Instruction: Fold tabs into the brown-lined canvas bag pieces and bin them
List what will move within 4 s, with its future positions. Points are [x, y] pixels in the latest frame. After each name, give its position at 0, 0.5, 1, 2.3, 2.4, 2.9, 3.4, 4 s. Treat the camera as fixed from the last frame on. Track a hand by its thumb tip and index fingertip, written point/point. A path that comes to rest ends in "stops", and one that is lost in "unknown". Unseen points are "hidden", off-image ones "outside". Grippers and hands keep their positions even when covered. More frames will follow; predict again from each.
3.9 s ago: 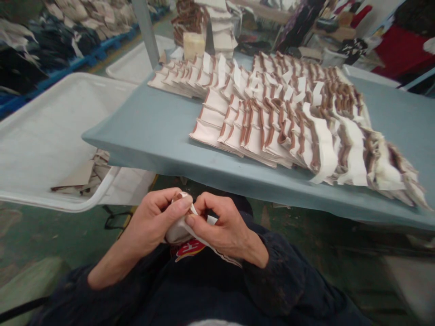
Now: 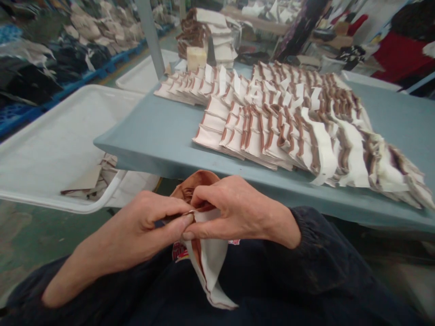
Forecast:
left hand: [189, 212]/[181, 236] [184, 212]/[189, 223] [190, 218]/[200, 228] [192, 215]/[199, 223] [192, 215]/[193, 227] [186, 208]/[192, 219] [204, 206]/[186, 233] [187, 196]/[179, 224]
right hand: [179, 237]/[200, 216] [188, 229]/[211, 222] [188, 235]/[216, 225] [191, 207]/[205, 224] [189, 206]/[207, 224] [186, 229]/[215, 232] [189, 226]/[222, 230] [192, 211]/[212, 226]

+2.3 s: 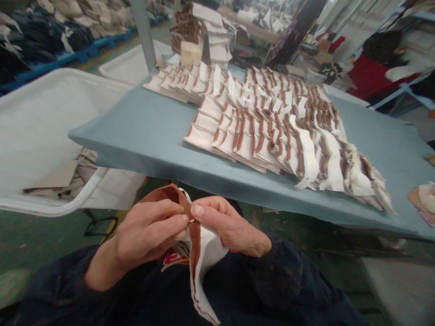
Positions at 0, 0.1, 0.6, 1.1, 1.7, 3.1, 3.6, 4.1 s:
brown-lined cream canvas bag piece: [198, 246] [197, 247] [194, 248] [199, 252] [192, 249] [180, 242] [172, 242] [191, 242]
left hand: [182, 222]/[189, 230] [183, 221]/[183, 233] [176, 215]/[182, 225] [197, 214]/[175, 242] [179, 202]/[167, 231] [160, 195]/[132, 228] [125, 174]/[109, 208] [155, 205]/[137, 225]
right hand: [183, 214]/[196, 231] [180, 214]/[199, 230] [177, 240]/[207, 240] [181, 238]/[214, 238] [184, 220]/[204, 234] [196, 185]/[195, 201] [215, 185]/[215, 200] [213, 170]/[222, 185]

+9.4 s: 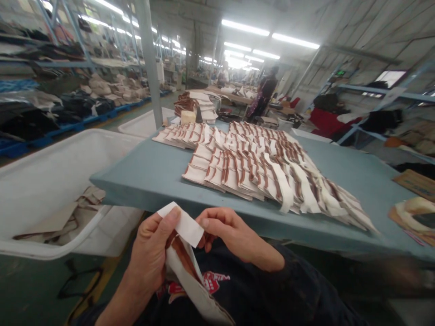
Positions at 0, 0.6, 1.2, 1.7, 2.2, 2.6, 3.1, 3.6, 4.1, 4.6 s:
brown-lined cream canvas bag piece: [190, 276] [195, 257] [189, 234] [189, 239] [182, 242] [182, 243] [183, 244] [172, 248] [175, 232] [173, 221]
white fabric tab strip: [182, 224] [191, 218] [191, 213] [189, 212] [190, 212] [188, 213] [188, 214] [184, 221] [184, 256] [185, 219]
left hand: [191, 209]/[184, 223] [189, 202]/[190, 211] [194, 195]/[200, 212] [192, 194]/[205, 204] [189, 206]/[188, 216] [187, 206]/[181, 222] [176, 203]/[178, 225] [171, 226]/[165, 243] [171, 226]/[176, 230] [180, 215]/[182, 213]
right hand: [192, 222]/[195, 240] [205, 225]/[208, 248] [221, 218]/[218, 226] [187, 205]/[187, 213] [185, 200]/[191, 216] [183, 203]/[187, 217] [183, 204]/[190, 220] [182, 211]/[188, 229] [175, 245]/[193, 274] [183, 212]/[188, 222]

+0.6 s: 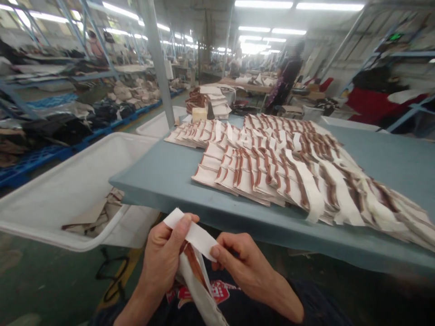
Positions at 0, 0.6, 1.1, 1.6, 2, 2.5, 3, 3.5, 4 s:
brown-lined cream canvas bag piece: [196, 283] [189, 254] [188, 262] [180, 264] [181, 266] [183, 265] [173, 266] [176, 247] [173, 236]
white fabric tab strip: [193, 234] [193, 228] [190, 227] [192, 227] [190, 228] [189, 228] [186, 234] [175, 294] [186, 235]
left hand: [189, 216]/[195, 223] [195, 208]/[205, 224] [193, 208]/[210, 215] [190, 220]/[191, 229] [188, 220]/[182, 237] [177, 215]/[180, 238] [173, 239]/[167, 257] [171, 240]/[178, 244] [181, 229]/[185, 226]
right hand: [207, 247]/[212, 268] [230, 229]/[227, 237] [186, 223]/[188, 227] [184, 216]/[194, 230] [183, 217]/[190, 230] [182, 219]/[193, 233] [183, 225]/[192, 241] [159, 286]/[188, 313] [183, 227]/[190, 238]

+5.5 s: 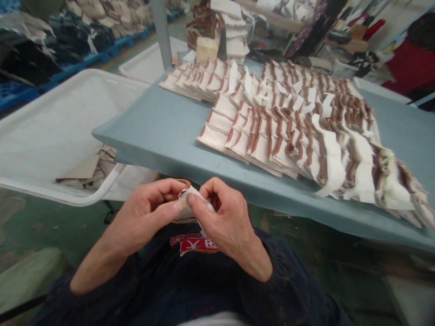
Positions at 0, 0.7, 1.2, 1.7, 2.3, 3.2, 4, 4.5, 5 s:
brown-lined cream canvas bag piece: [185, 208] [183, 204] [174, 203] [174, 201] [182, 206] [198, 253] [207, 254] stops
white fabric tab strip: [200, 202] [195, 205] [189, 221] [189, 213] [195, 213] [197, 253] [195, 248] [191, 246] [195, 248]
left hand: [190, 203]/[192, 198] [188, 196]/[192, 202] [180, 200]/[184, 206] [179, 199]/[187, 200] [180, 200]/[191, 199] [189, 222]/[194, 218] [184, 212]/[189, 218] [178, 209]/[181, 219] [188, 218]/[193, 222]
right hand: [189, 194]/[201, 207] [186, 195]/[199, 205] [179, 201]/[192, 210] [179, 194]/[193, 205] [183, 187]/[195, 205] [191, 223]/[206, 219] [195, 219]/[210, 219] [195, 216]/[204, 218] [198, 225]/[214, 223]

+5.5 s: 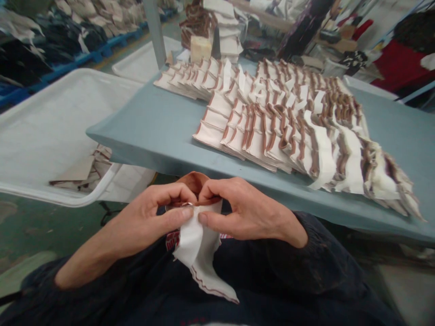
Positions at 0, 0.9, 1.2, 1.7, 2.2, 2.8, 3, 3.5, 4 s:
brown-lined cream canvas bag piece: [204, 243] [199, 249] [195, 253] [192, 259] [193, 255] [201, 260] [201, 261] [190, 266] [191, 268]
white fabric tab strip: [190, 237] [183, 247] [177, 248] [174, 253] [185, 250] [193, 260] [188, 261] [171, 281] [177, 275]
left hand: [197, 211]/[193, 220] [196, 219]/[189, 223] [197, 214]/[185, 222] [197, 213]/[182, 224] [185, 195]/[180, 231] unknown
right hand: [199, 216]/[207, 215] [190, 214]/[203, 219] [182, 218]/[202, 218] [180, 216]/[203, 220] [178, 235]/[205, 221] [180, 212]/[211, 226] [175, 224]/[209, 227] [176, 244]/[200, 252] [182, 244]/[189, 247]

